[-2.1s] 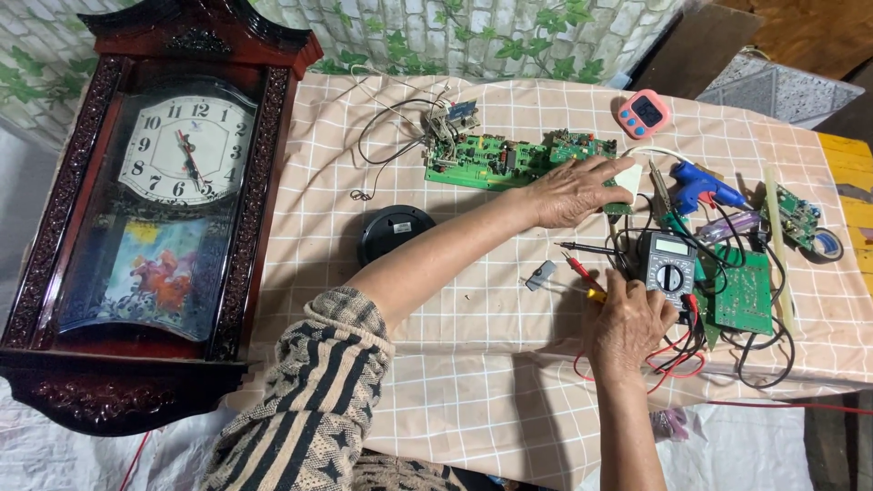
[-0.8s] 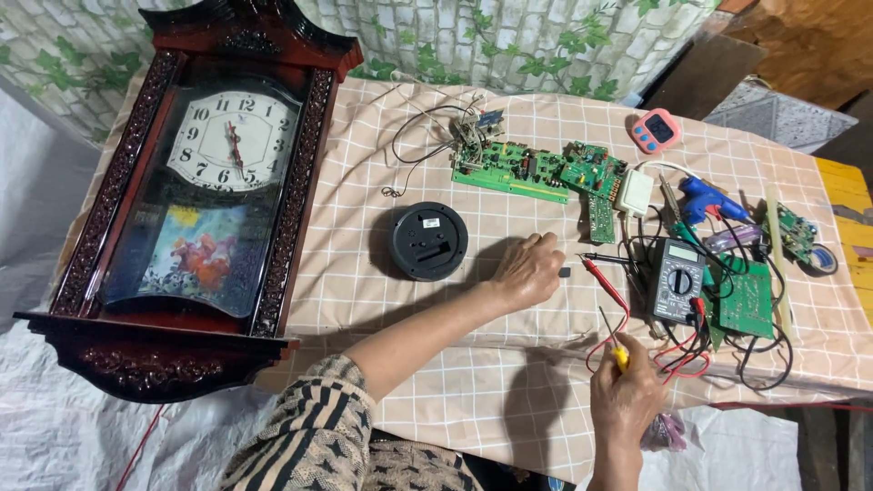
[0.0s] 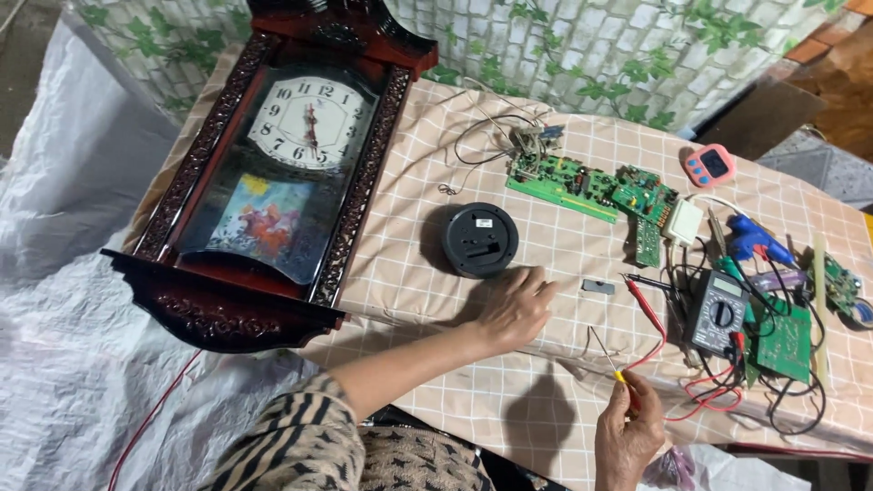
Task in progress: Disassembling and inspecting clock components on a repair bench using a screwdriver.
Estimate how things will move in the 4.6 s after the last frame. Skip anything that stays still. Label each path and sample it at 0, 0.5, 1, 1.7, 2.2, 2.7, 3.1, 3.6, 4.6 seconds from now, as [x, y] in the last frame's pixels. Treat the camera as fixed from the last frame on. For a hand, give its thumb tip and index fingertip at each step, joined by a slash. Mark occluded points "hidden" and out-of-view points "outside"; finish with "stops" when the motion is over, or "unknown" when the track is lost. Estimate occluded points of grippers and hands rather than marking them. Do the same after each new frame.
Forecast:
yellow and red screwdriver: [618, 375] [596, 361] [578, 354] [577, 346] [558, 341] [550, 334] [549, 333] [551, 335] [578, 335]
small round black clock: [479, 240] [479, 240] [479, 240] [479, 240] [479, 240] [479, 240] [479, 240] [479, 240] [499, 261]
left hand: [539, 310]/[553, 289] [500, 281]/[465, 205] [494, 284]/[468, 210] [515, 318]/[521, 302] [519, 335]/[522, 299] [504, 333]/[506, 314] [501, 336]/[506, 314] [465, 314]/[468, 301] [460, 260]/[461, 237]
right hand: [626, 386]/[627, 374] [605, 373]/[608, 360] [583, 366]/[591, 355] [580, 359]/[589, 346] [565, 354]/[569, 342] [555, 346]/[560, 335] [554, 345]/[559, 334] [559, 349]/[563, 337] [585, 349]/[592, 338]

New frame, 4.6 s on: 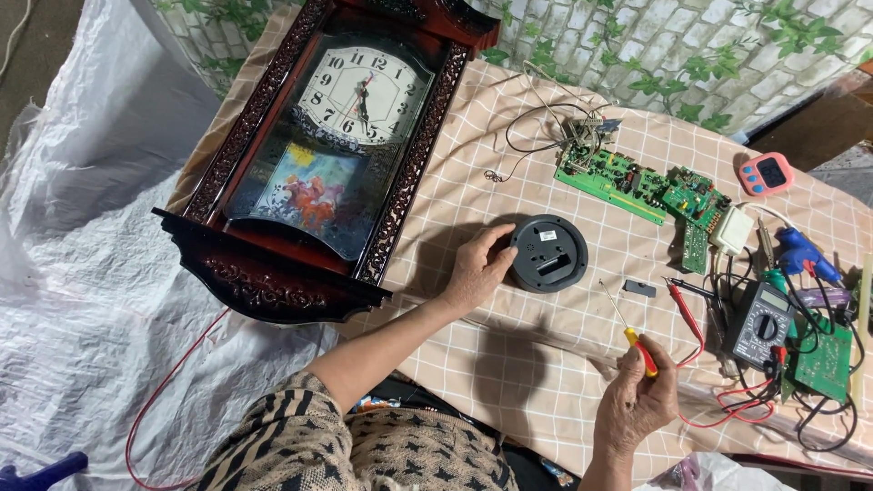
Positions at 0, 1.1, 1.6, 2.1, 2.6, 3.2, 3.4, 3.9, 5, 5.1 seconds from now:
yellow and red screwdriver: [632, 336] [620, 325] [603, 315] [588, 287] [585, 284] [588, 286] [587, 283] [587, 286] stops
small round black clock: [548, 254] [558, 269] stops
left hand: [513, 249]/[515, 226] [551, 230]/[550, 233] [538, 238]/[548, 224] [542, 245]/[555, 227] [540, 241]/[552, 226] [540, 242]/[550, 227] [538, 243]/[549, 226] [548, 246]/[545, 236] stops
right hand: [639, 350]/[646, 340] [631, 340]/[635, 331] [610, 330]/[618, 318] [591, 301]/[600, 287] [589, 297]/[599, 285] [592, 299]/[600, 287] [590, 297]/[600, 284] [594, 299]/[601, 287] stops

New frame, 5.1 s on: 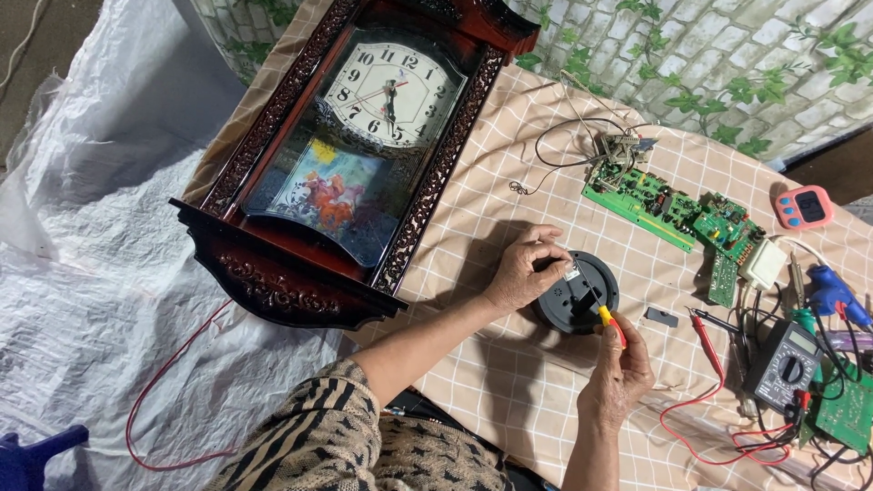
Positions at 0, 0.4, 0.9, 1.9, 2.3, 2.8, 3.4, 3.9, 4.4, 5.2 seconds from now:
yellow and red screwdriver: [604, 314] [620, 326] [615, 328] [619, 320] [615, 312] [613, 310] [611, 306] [608, 306] [608, 301] [610, 270]
left hand: [568, 264]/[570, 261] [566, 265]/[571, 258] [566, 264]/[573, 258] [566, 264]/[573, 240] [565, 261]/[573, 244] [564, 265]/[576, 251] [564, 263]/[576, 251] [563, 263]/[574, 248] stops
right hand: [610, 328]/[617, 316] [626, 341]/[635, 330] [617, 341]/[628, 330] [624, 334]/[634, 323] [618, 325]/[629, 314] [619, 324]/[628, 311] [617, 319]/[627, 308] [611, 318]/[618, 307] [614, 313]/[614, 303] [601, 268]/[611, 270]

